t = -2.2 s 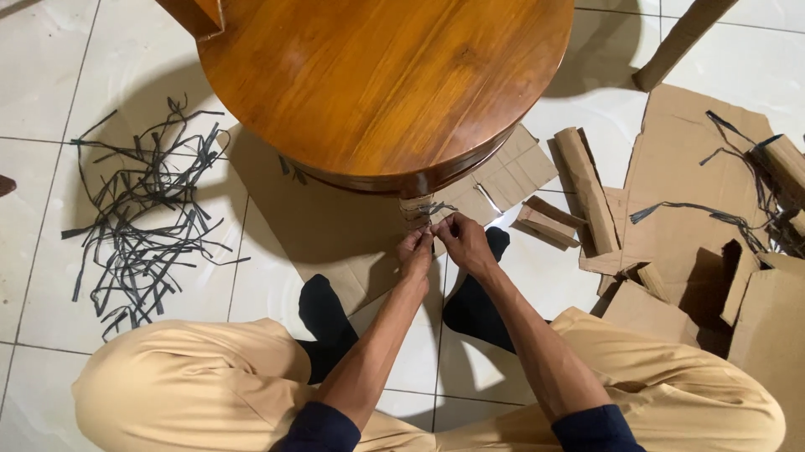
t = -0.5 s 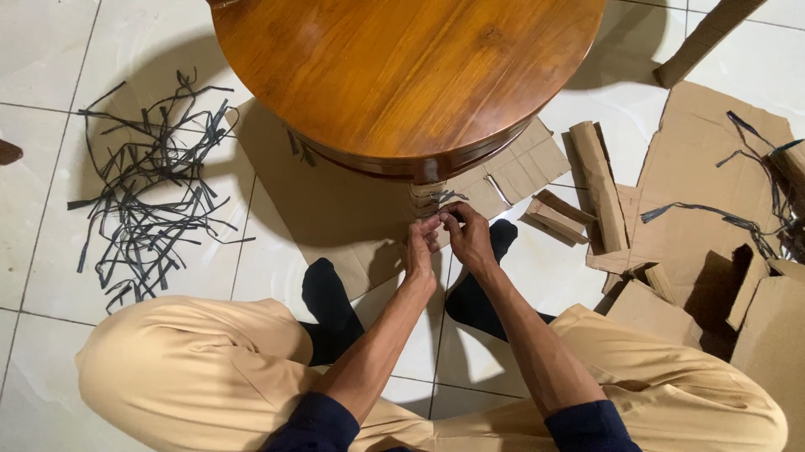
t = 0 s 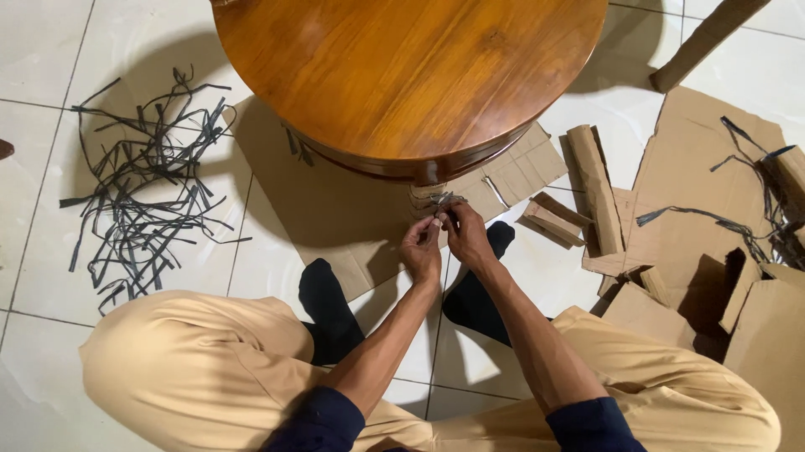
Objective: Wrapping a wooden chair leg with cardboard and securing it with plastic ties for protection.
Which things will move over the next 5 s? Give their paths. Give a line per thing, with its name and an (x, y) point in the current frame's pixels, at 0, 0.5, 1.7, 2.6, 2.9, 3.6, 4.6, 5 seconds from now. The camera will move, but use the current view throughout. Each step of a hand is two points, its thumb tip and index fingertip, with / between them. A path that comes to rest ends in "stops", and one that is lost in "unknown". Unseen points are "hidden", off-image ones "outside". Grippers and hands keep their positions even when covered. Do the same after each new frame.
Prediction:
black plastic tie: (440, 213) (446, 217) (464, 210) stops
black plastic tie: hidden hidden hidden (242, 246) (229, 228) (386, 258) (470, 247) (483, 218)
left hand: (438, 223)/(433, 216) (437, 225)/(435, 226) (410, 256)/(408, 258) (257, 247)/(245, 246) (246, 230)/(223, 238) (418, 319)/(407, 287) (451, 283)/(454, 262) (428, 231)/(418, 232)
right hand: (441, 215)/(439, 218) (448, 217)/(452, 213) (493, 271)/(503, 255) (429, 269)/(466, 246) (432, 280)/(457, 251) (447, 262)/(443, 265) (481, 248)/(473, 246) (488, 219)/(478, 215)

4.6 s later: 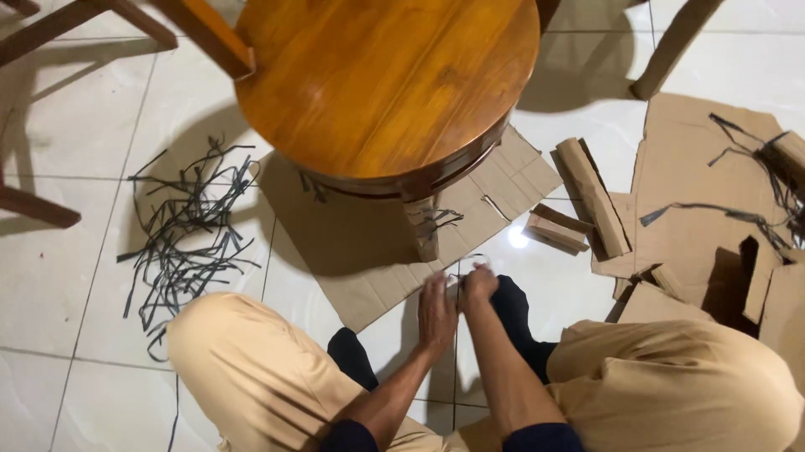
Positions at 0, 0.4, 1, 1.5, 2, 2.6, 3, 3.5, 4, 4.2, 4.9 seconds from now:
black plastic tie: (467, 261) (472, 232) (439, 240) (428, 256) (432, 258) (439, 255) (438, 262) (444, 259) (442, 253) (441, 256) (439, 263)
left hand: (447, 295)/(447, 274) (425, 251)/(417, 253) (414, 241)/(404, 244) (414, 249)/(421, 257) (430, 250)/(430, 249) (432, 250)/(430, 251) (433, 249)/(427, 250) (438, 256)/(432, 256) (437, 256)/(435, 262) stops
right hand: (482, 262)/(474, 261) (477, 232)/(469, 230) (437, 244)/(438, 246) (441, 251)/(437, 254) (418, 275)/(417, 271) (444, 251)/(436, 258) (449, 263)/(437, 269) (454, 259)/(444, 264) (447, 249)/(442, 256) (448, 254)/(445, 256) (442, 262)/(438, 266)

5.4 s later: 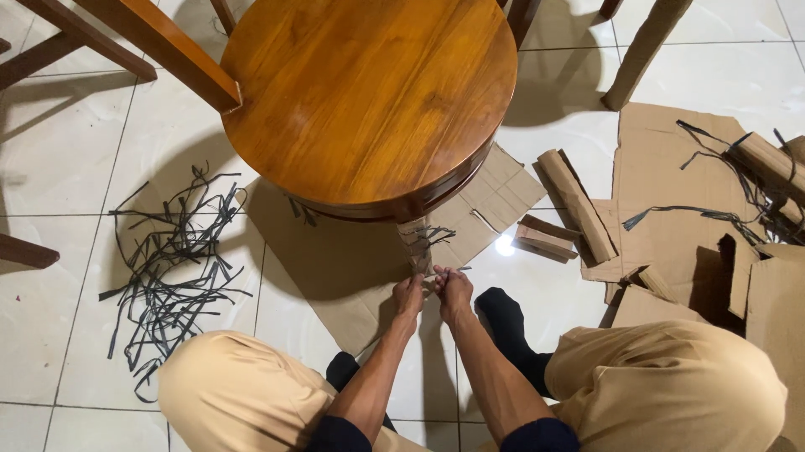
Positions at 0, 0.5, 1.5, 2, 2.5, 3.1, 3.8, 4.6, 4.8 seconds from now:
black plastic tie: (430, 275) (432, 263) (427, 256) (428, 254) (424, 254) (429, 252) stops
left hand: (422, 275)/(423, 283) (417, 275)/(422, 283) (422, 269)/(421, 274) (424, 263)/(423, 269) (425, 254)/(419, 259) (427, 256)/(424, 259) (428, 255)/(418, 264) (427, 247)/(428, 251) (430, 248)/(431, 253)
right hand: (453, 268)/(449, 268) (457, 242)/(453, 240) (447, 224)/(442, 224) (452, 226)/(444, 206) (437, 238)/(437, 240) (437, 233)/(433, 238) (436, 235)/(437, 240) (430, 244)/(428, 251) (430, 244)/(427, 251)

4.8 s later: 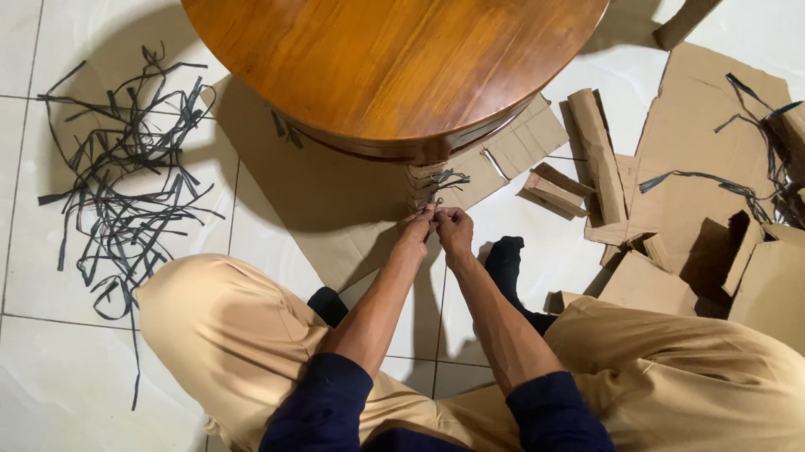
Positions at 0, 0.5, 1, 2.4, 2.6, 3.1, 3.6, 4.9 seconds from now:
left hand: (431, 203)/(431, 208) (434, 206)/(435, 213) (433, 210)/(430, 218) (432, 220)/(428, 218) (431, 220)/(428, 218) (424, 219)/(421, 220) (421, 223)/(418, 222) (245, 207)/(223, 215)
right hand: (439, 206)/(434, 212) (436, 211)/(430, 215) (435, 210)/(430, 213) (434, 203)/(430, 208) (434, 205)/(434, 204) (449, 198)/(451, 195) (457, 198)/(457, 200) (418, 288)/(414, 293)

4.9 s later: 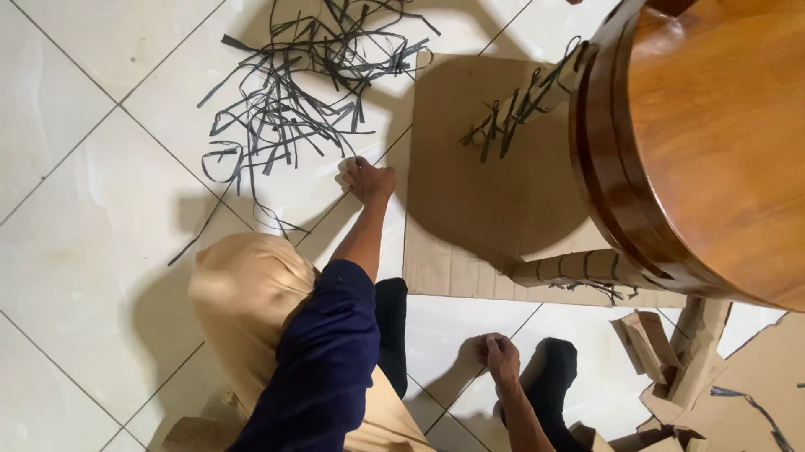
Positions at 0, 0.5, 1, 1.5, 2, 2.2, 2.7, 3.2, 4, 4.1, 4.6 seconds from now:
black plastic tie: (346, 148) (444, 214) (507, 305) (523, 318) (510, 316) (499, 314) (554, 321) (534, 305) (535, 309) (541, 309) (559, 316)
left hand: (386, 166)/(359, 159) (483, 291)/(478, 262) (484, 368)/(495, 358) (483, 332)/(487, 321) (508, 313)/(501, 310) (494, 300)/(490, 302) (474, 277)/(470, 277) (520, 263)/(509, 262) (527, 270)/(519, 280) (526, 270)/(519, 282) (576, 277)/(572, 296)
right hand: (491, 338)/(481, 338) (504, 316)/(494, 321) (533, 308)/(521, 310) (543, 317)/(536, 324) (521, 320)/(515, 326) (510, 322)/(507, 328) (587, 327)/(579, 327) (548, 283)/(546, 275) (563, 307)/(558, 305) (558, 304)/(553, 303) (557, 330)/(560, 329)

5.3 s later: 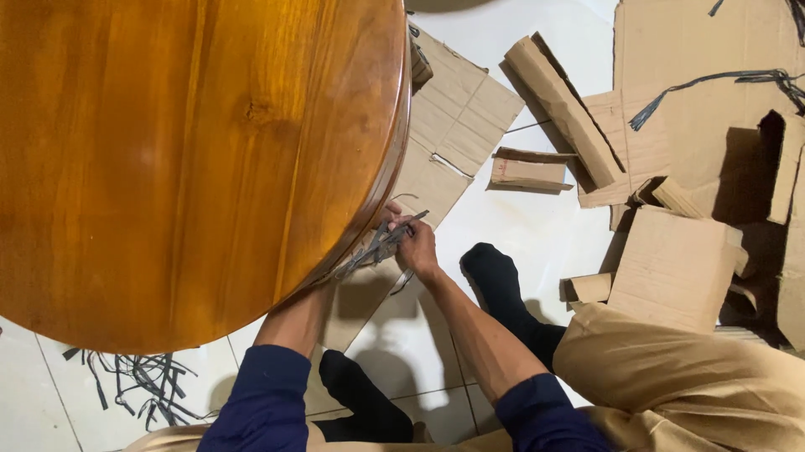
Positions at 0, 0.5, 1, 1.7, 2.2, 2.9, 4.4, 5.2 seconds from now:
black plastic tie: (405, 229) (405, 241) (403, 257) (403, 258) (397, 268) (387, 277) (400, 271) (399, 257)
left hand: (385, 219)/(400, 210) (372, 246)/(366, 233) (368, 255)/(364, 258) (366, 286)/(377, 284) (377, 299)/(388, 296) (387, 310)/(390, 308) (385, 263)/(394, 277) (388, 257)/(383, 250)
right hand: (386, 229)/(387, 226) (400, 240)/(398, 236) (412, 251)/(404, 251) (430, 270)/(426, 270) (420, 279)/(413, 275) (393, 276)/(391, 279) (423, 251)/(414, 257) (410, 253)/(416, 253)

